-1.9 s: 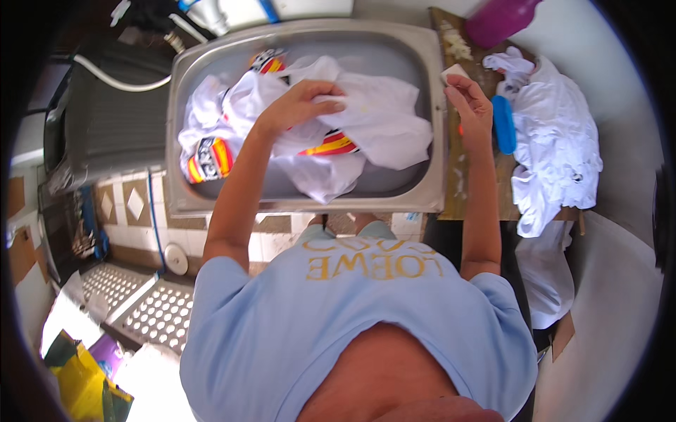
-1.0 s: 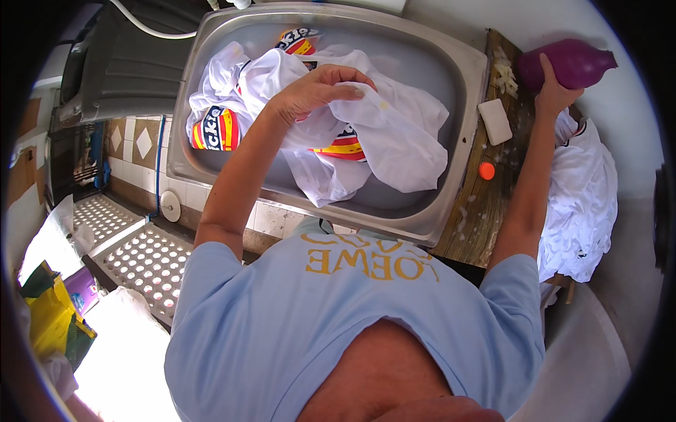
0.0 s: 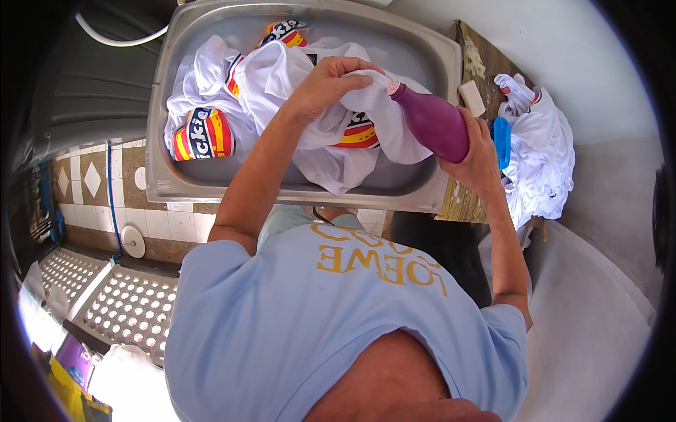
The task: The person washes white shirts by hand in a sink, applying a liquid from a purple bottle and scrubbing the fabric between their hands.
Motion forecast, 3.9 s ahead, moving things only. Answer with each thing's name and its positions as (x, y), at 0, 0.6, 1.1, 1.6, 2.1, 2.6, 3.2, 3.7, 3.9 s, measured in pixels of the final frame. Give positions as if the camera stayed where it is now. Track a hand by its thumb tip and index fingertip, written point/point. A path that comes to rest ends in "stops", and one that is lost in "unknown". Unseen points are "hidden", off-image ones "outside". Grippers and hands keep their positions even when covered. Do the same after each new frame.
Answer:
purple plastic bottle: (433, 123) (430, 123) (431, 124) (435, 127) (443, 123) (500, 136) (490, 154) (468, 134) (445, 118)
white Dickies logo shirt: (336, 114) (336, 115) (337, 116) (339, 116) (339, 114) (348, 104) (350, 113) (346, 116) (344, 114)
left hand: (372, 81)/(382, 75) (371, 87)/(382, 81) (370, 89)/(381, 84) (370, 87)/(382, 81) (381, 99)/(392, 90) (383, 141)/(403, 128) (298, 116)/(299, 100) (338, 98)/(339, 80) (347, 95)/(362, 73)
right hand: (447, 152)/(462, 107) (449, 155)/(461, 109) (450, 154)/(460, 110) (451, 157)/(462, 114) (451, 155)/(469, 110) (467, 157)/(492, 136) (449, 172)/(481, 151) (441, 165)/(479, 124) (446, 148)/(469, 98)

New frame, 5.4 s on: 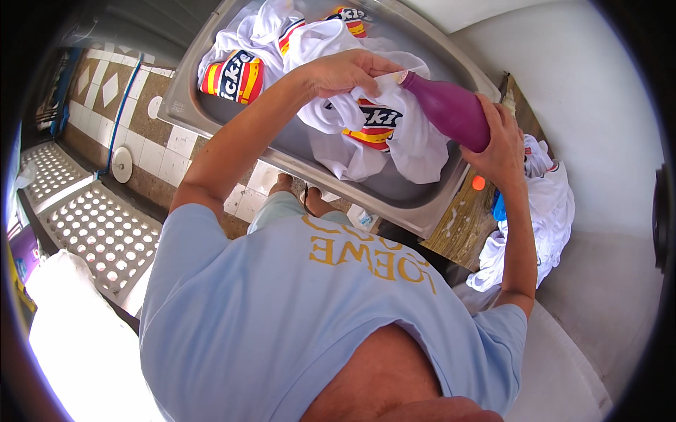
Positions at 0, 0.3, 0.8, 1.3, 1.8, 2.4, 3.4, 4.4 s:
purple plastic bottle: (450, 111) (448, 114) (470, 118) (495, 143) (485, 167) (469, 178) (404, 147) (368, 138)
white Dickies logo shirt: (370, 112) (367, 113) (367, 111) (375, 109) (364, 106) (360, 106) (336, 101) (339, 90)
left hand: (375, 97)/(407, 78) (378, 100)/(405, 80) (399, 96)/(422, 80) (377, 86)/(406, 72) (311, 70)/(325, 67) (298, 119)/(291, 102) (275, 100)/(286, 90) (303, 114)/(317, 100)
right hand: (472, 142)/(480, 94) (471, 143)/(477, 97) (469, 150)/(497, 110) (471, 160)/(502, 140) (450, 181)/(488, 163) (429, 188)/(473, 175) (387, 183)/(440, 138) (391, 174)/(394, 116)

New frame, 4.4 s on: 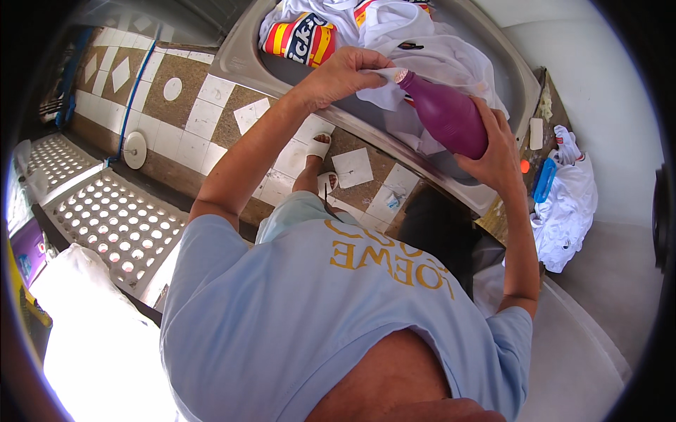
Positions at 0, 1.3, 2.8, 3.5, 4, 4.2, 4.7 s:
purple plastic bottle: (447, 115) (443, 124) (499, 152) (503, 140) (512, 158) (515, 151) (512, 145)
white Dickies logo shirt: (423, 65) (430, 71) (435, 77) (447, 72) (456, 72) (460, 72) (428, 78)
left hand: (386, 83)/(397, 72) (383, 93)/(398, 84) (429, 129)/(445, 126) (501, 57)/(492, 74) (495, 24)/(490, 31) (511, 31)/(515, 34) (402, 18)/(399, 9)
right hand: (465, 151)/(474, 97) (463, 158)/(467, 105) (478, 173)/(509, 148) (509, 156)/(497, 125) (502, 187)/(507, 149) (507, 187)/(512, 143) (510, 173)/(510, 142)

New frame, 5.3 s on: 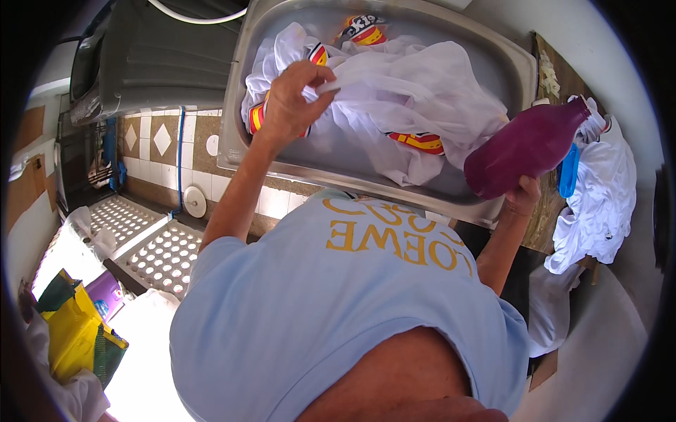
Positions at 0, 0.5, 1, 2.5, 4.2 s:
purple plastic bottle: (524, 148) (525, 159) (518, 159) (550, 145) (500, 110)
left hand: (337, 93)/(332, 73) (368, 108)/(362, 82) (322, 87)/(315, 81) (409, 123)/(406, 101) (350, 70)/(352, 65)
right hand: (523, 181)/(526, 143) (523, 188)/(526, 154) (518, 191)/(517, 156) (557, 164)/(551, 135) (512, 131)/(501, 98)

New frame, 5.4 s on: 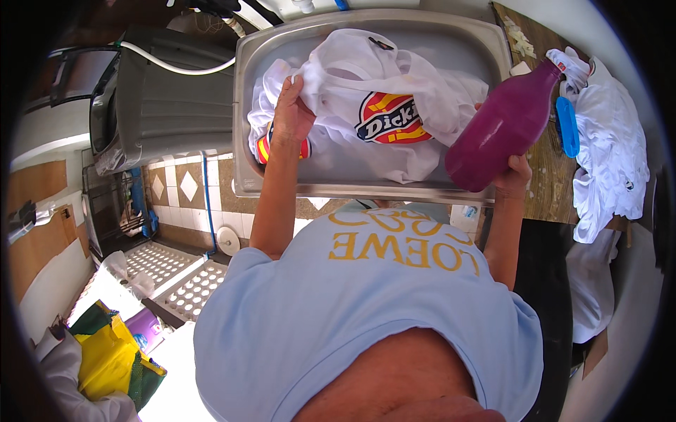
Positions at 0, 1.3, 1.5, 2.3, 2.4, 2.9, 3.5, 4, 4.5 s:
purple plastic bottle: (501, 128) (405, 133) (385, 135) (385, 127) (385, 126) (387, 124) (388, 123) (384, 123) (459, 85)
white Dickies logo shirt: (382, 103) (353, 107) (340, 100) (331, 91) (331, 91) (333, 89) (333, 90) (330, 84) (363, 110)
left hand: (301, 77)/(311, 69) (292, 106)/(296, 90) (306, 113)/(297, 95) (308, 111)/(303, 98) (309, 111)/(303, 98) (310, 110)/(303, 97) (311, 110)/(306, 99) (313, 109)/(310, 94) (299, 112)/(299, 99)
right hand: (512, 157)/(497, 113) (424, 169)/(414, 101) (405, 162)/(393, 101) (399, 147)/(391, 96) (398, 146)/(390, 94) (400, 142)/(392, 93) (400, 140)/(390, 94) (397, 145)/(390, 94) (461, 122)/(465, 77)

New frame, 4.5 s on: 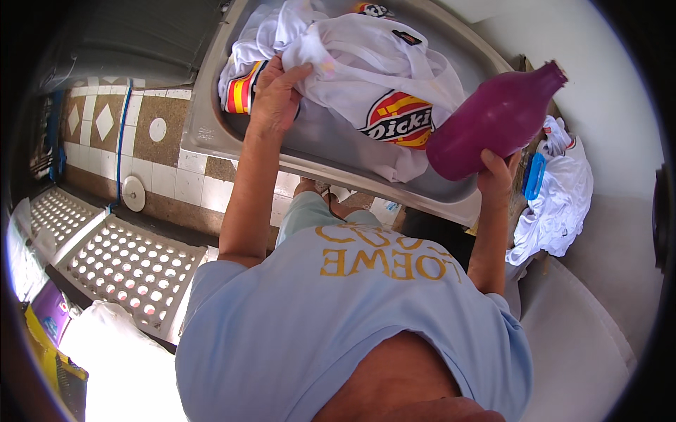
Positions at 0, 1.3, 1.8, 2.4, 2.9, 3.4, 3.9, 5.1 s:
purple plastic bottle: (493, 122) (503, 181) (499, 179) (507, 193) (518, 195) (550, 202) (580, 123) (591, 135)
white Dickies logo shirt: (380, 93) (406, 104) (397, 100) (407, 105) (415, 114) (419, 114) (415, 110) (431, 121)
left hand: (307, 65)/(307, 49) (338, 78)/(343, 60) (327, 74)/(331, 61) (417, 97)/(406, 76) (400, 84)/(407, 69) (350, 116)/(361, 93) (353, 120)/(369, 94) (432, 85)/(430, 75)
right hand: (484, 154)/(497, 116) (486, 197)/(505, 176) (487, 195)/(507, 172) (492, 208)/(512, 182) (500, 209)/(518, 187) (532, 211)/(552, 197) (576, 116)/(591, 124) (497, 83)/(495, 93)

